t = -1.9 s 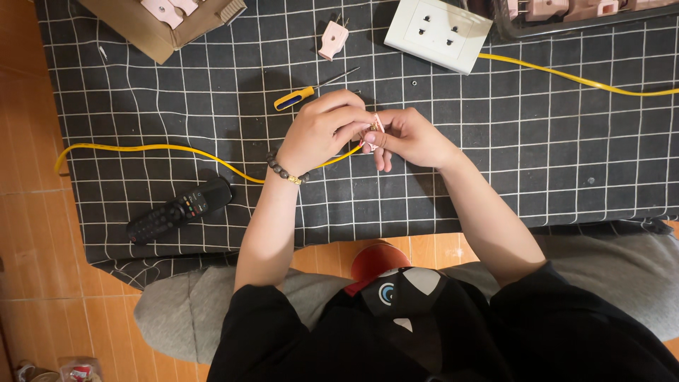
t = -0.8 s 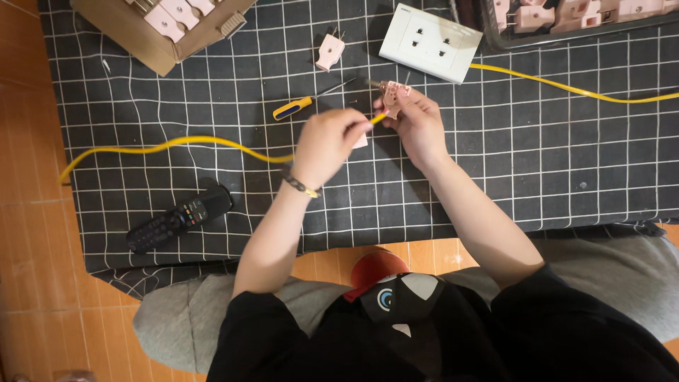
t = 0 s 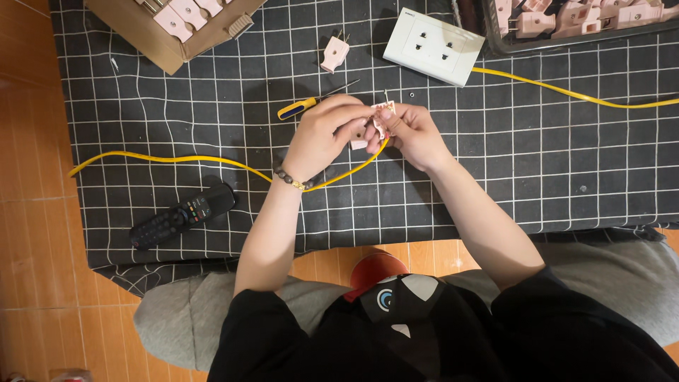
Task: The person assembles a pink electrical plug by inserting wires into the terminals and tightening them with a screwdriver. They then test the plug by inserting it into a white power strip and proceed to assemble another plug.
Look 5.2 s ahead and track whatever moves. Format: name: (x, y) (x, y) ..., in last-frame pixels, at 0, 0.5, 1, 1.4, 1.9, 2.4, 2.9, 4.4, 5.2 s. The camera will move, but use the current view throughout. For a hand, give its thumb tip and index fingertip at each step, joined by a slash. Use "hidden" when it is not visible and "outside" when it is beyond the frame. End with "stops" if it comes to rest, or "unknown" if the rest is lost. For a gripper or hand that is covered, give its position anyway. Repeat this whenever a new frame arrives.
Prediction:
yellow cable with stripped end: (233, 163) (234, 177) (235, 184) (236, 183) (244, 172) (244, 173) (243, 175) (236, 161) (202, 150)
pink ribbed plug base half: (384, 118) (376, 140) (374, 145) (375, 148) (403, 103) (399, 104) (394, 106) (410, 102) (371, 130)
pink plug cover half: (359, 139) hidden hidden hidden (358, 139) (355, 133) (380, 114) (409, 99) (371, 126)
brass plug prong: (387, 102) (372, 121) (366, 127) (370, 132) (408, 87) (404, 88) (397, 92) hidden hidden
left hand: (363, 119)/(375, 110) (356, 133)/(365, 135) (358, 136)/(365, 139) (359, 139)/(366, 141) (364, 150)/(368, 122) (368, 149)/(367, 106) (382, 136)/(379, 106) (422, 158)/(409, 142) (376, 118)/(373, 142)
right hand: (382, 109)/(367, 123) (370, 127)/(362, 146) (370, 135)/(364, 157) (368, 142)/(365, 161) (401, 93)/(384, 102) (397, 94)/(381, 100) (389, 100)/(378, 106) (401, 95)/(391, 84) (378, 129)/(377, 129)

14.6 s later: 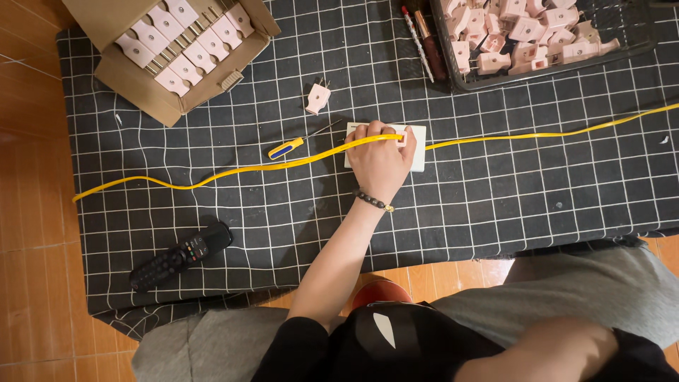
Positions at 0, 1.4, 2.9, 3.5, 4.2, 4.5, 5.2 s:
yellow and blue screwdriver: (302, 140) (302, 140) (302, 140) (302, 140) (305, 128) (347, 149) (339, 152)
yellow cable with stripped end: (236, 170) (211, 188) (232, 193) (233, 194) (230, 190) stops
pink ribbed plug base half: hidden hidden (385, 158) (338, 150) stops
pink plug cover half: (400, 138) (360, 147) (319, 154) (312, 144) stops
white power strip: (386, 147) (415, 91) stops
left hand: (407, 127)/(392, 140) (351, 144)/(365, 148) (339, 162)/(324, 142) (361, 186)/(361, 179) (287, 133)/(298, 118) (339, 154)/(345, 142) (331, 155)/(336, 144)
right hand: (484, 371)/(541, 369) (403, 116)/(440, 84) (392, 139)/(372, 133) (392, 143)/(377, 137) (395, 139)/(391, 131) (398, 136)/(394, 129) (391, 138)/(390, 133)

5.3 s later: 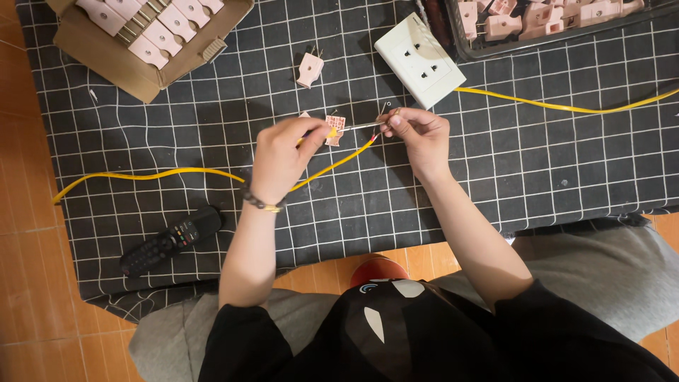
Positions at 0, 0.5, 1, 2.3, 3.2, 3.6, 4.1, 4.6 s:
yellow and blue screwdriver: (335, 132) (327, 125) (361, 153) (342, 135) (338, 137) (339, 131) (333, 129) (343, 154)
brass plug prong: (381, 116) (378, 114) (383, 107) (363, 99) stops
left hand: (328, 131)/(330, 127) (323, 126)/(324, 130) (355, 159)/(353, 147) (338, 141)/(341, 132) (329, 133)/(332, 126) (331, 131)/(333, 130) (340, 137)/(332, 132) (353, 154)/(339, 159)
right hand: (392, 115)/(391, 110) (394, 111)/(390, 108) (402, 108)/(398, 104) (404, 109)/(393, 111) (395, 113)/(391, 115) (394, 113)/(391, 115) (401, 108)/(397, 107) (408, 106)/(400, 110)

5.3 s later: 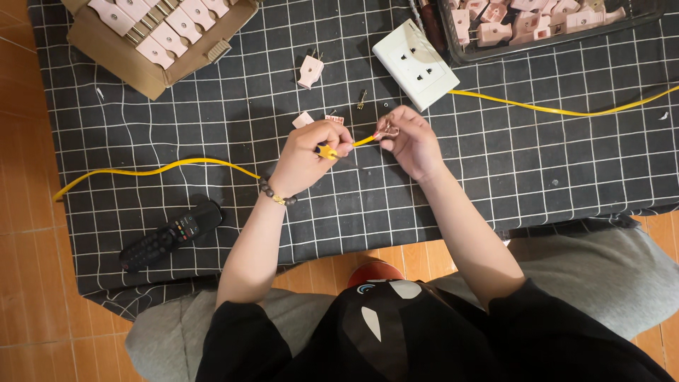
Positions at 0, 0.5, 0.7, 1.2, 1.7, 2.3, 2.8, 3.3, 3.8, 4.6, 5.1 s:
yellow and blue screwdriver: (335, 155) (262, 93) (265, 89) (340, 127) (333, 134) (328, 132) (330, 128) (333, 131) (335, 131) (333, 131) (316, 116)
yellow cable with stripped end: (215, 161) (147, 167) stops
left hand: (352, 145)/(331, 155) (263, 94)/(255, 98) (268, 88)/(261, 95) (336, 134)/(341, 117) (329, 140)/(338, 129) (318, 124)/(319, 113) (320, 125)/(323, 99) (322, 129)/(332, 105) (324, 133)/(337, 113) (335, 134)/(340, 123) (314, 121)/(316, 109)
right hand: (391, 116)/(387, 122) (394, 114)/(390, 112) (396, 113)/(392, 110) (396, 113)/(394, 108) (394, 114)/(394, 111) (384, 120)/(386, 117) (388, 116)/(390, 114) (388, 116)/(390, 114) (386, 118)/(387, 115) stops

